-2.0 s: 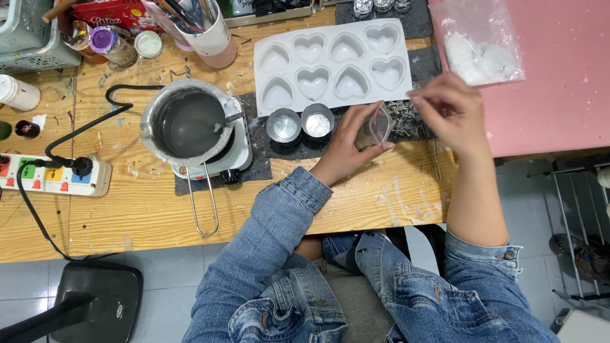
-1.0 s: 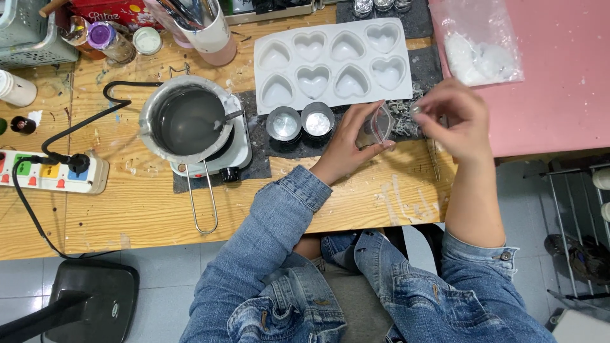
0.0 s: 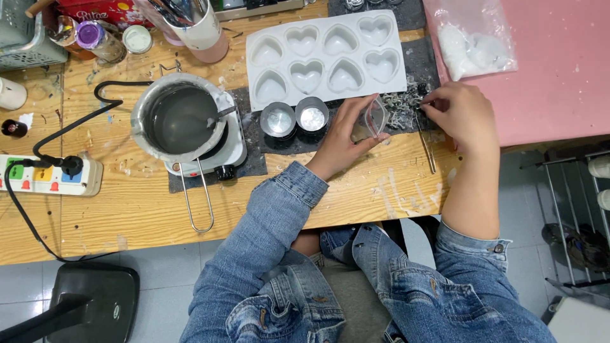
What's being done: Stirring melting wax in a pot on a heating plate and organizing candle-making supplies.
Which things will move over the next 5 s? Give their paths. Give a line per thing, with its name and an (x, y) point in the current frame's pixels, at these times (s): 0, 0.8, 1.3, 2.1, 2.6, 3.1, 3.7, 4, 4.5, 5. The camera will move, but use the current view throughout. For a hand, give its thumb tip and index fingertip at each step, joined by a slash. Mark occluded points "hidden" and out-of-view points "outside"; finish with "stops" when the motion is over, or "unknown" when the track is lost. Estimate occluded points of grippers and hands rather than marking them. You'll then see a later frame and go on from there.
right hand: (426, 109)/(427, 103) (412, 105)/(415, 88) (410, 100)/(416, 94) (400, 106)/(404, 98) (432, 78)/(436, 78) (433, 116)/(436, 109) (428, 122)/(434, 112) (424, 101)/(428, 90) (434, 78)/(430, 66) (415, 102)/(419, 97)

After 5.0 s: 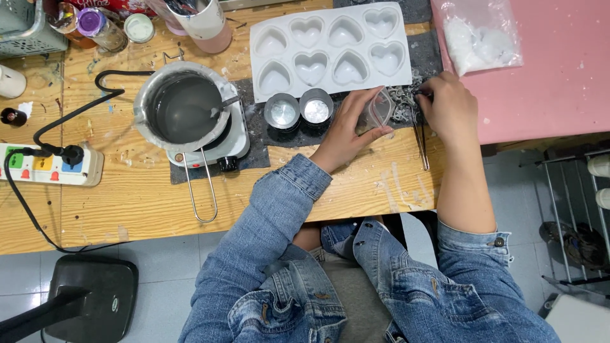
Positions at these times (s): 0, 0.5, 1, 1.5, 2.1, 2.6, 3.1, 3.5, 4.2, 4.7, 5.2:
right hand: (420, 98)/(424, 92) (399, 106)/(405, 95) (429, 91)/(428, 76) (433, 80)/(437, 72) (435, 85)/(437, 76) (437, 110)/(439, 98) (415, 96)/(419, 88) (443, 73)/(444, 73) (428, 105)/(432, 101) (430, 99)/(430, 90) (435, 93)/(434, 84)

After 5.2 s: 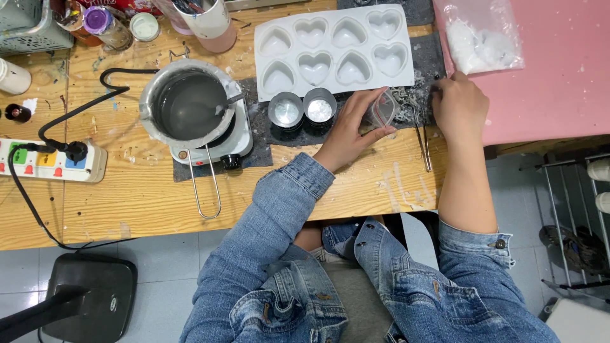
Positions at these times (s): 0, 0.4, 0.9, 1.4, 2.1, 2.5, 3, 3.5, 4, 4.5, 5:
small clear zip bag: (380, 111) (381, 112) (382, 114) (382, 112) (381, 112) (381, 112) (377, 113) (383, 118) (375, 123) stops
left hand: (394, 134)/(385, 87) (394, 135)/(386, 87) (395, 135)/(387, 88) (395, 136)/(389, 88) (395, 134)/(386, 87) (394, 136)/(385, 87) (392, 138)/(382, 87) (380, 117)/(383, 94) (371, 114)/(375, 109) (369, 116)/(373, 109) (366, 117)/(371, 110)
right hand: (437, 94)/(437, 86) (453, 94)/(451, 90) (423, 91)/(429, 85) (441, 79)/(441, 74) (430, 81)/(433, 72) (410, 92)/(428, 87) (393, 119)/(399, 99) (398, 106)/(398, 104) (387, 113)/(391, 112) (389, 112)/(392, 110) (383, 119)/(388, 115)

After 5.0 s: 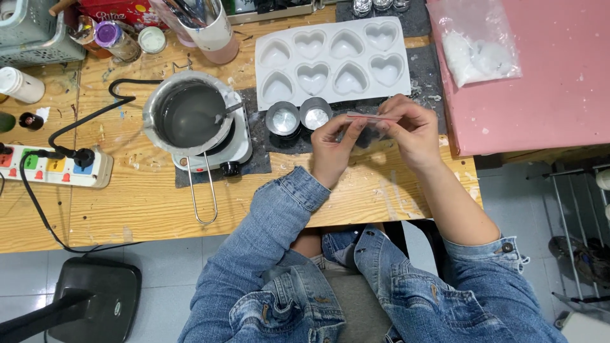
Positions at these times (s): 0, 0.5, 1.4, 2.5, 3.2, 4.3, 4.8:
small clear zip bag: (370, 129) (367, 130) (463, 59) (438, 55) stops
left hand: (363, 125)/(367, 118) (365, 125)/(366, 120) (384, 130)/(388, 118) (389, 154)/(391, 142) (387, 155)/(388, 133) (385, 154)/(387, 132) (376, 155)/(378, 133)
right hand: (379, 126)/(384, 123) (376, 124)/(382, 124) (502, 42)/(509, 43) (443, 100)/(444, 97) (427, 101)/(430, 89) (417, 120)/(421, 101) (422, 146)/(436, 144)

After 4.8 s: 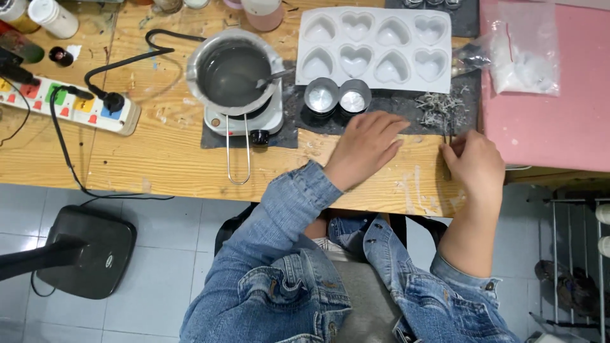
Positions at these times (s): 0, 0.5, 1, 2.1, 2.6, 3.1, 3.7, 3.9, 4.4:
metal tweezers: (447, 143) (450, 132) (409, 124) hidden hidden hidden hidden (402, 134) (402, 134)
metal spoon: (274, 76) (274, 76) (274, 76) (256, 94) (231, 80) (241, 92) (227, 80) (233, 86) (235, 102)
steel melting pot with wire handle: (234, 72) (234, 72) (234, 72) (234, 72) (225, 92) (228, 93) (233, 93) stops
left hand: (400, 147)/(406, 124) (340, 108)/(327, 81) (358, 116)/(355, 94) (239, 154)/(276, 156) (248, 154)/(260, 165) (250, 156)/(263, 167) (250, 158)/(264, 170) stops
right hand: (443, 146)/(457, 146) (436, 123)/(446, 118) (405, 128)/(415, 117) (290, 89)/(287, 82) (276, 65)/(273, 65) (289, 69)/(286, 73) (278, 78)/(274, 80) (277, 81)/(271, 79) (284, 88)/(282, 92)

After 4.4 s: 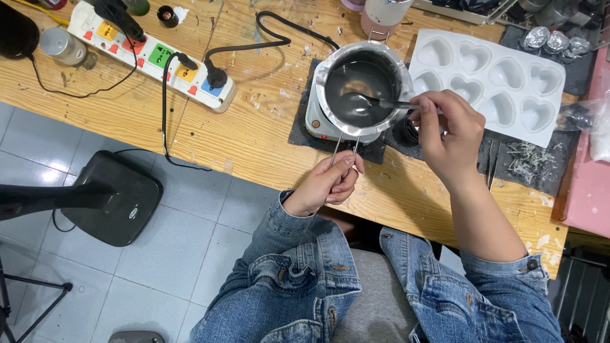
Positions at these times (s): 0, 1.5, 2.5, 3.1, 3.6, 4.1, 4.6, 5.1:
metal spoon: (389, 104) (391, 122) (399, 110) (429, 106) outside outside (498, 71) (372, 69)
steel melting pot with wire handle: (362, 89) (363, 88) (362, 86) (364, 87) (361, 73) (357, 70) (346, 75) (351, 78)
left hand: (350, 158)/(359, 173) (349, 157)/(359, 171) (349, 154)/(358, 169) (351, 154)/(359, 169) (348, 143)/(357, 156) (343, 137)/(353, 151) (328, 145)/(347, 146) (323, 154)/(319, 122)
right hand: (424, 99)/(417, 101) (433, 132)/(431, 135) (461, 101)/(448, 104) (506, 104)/(489, 105) outside outside (594, 105)/(571, 104) (383, 72)/(391, 69)

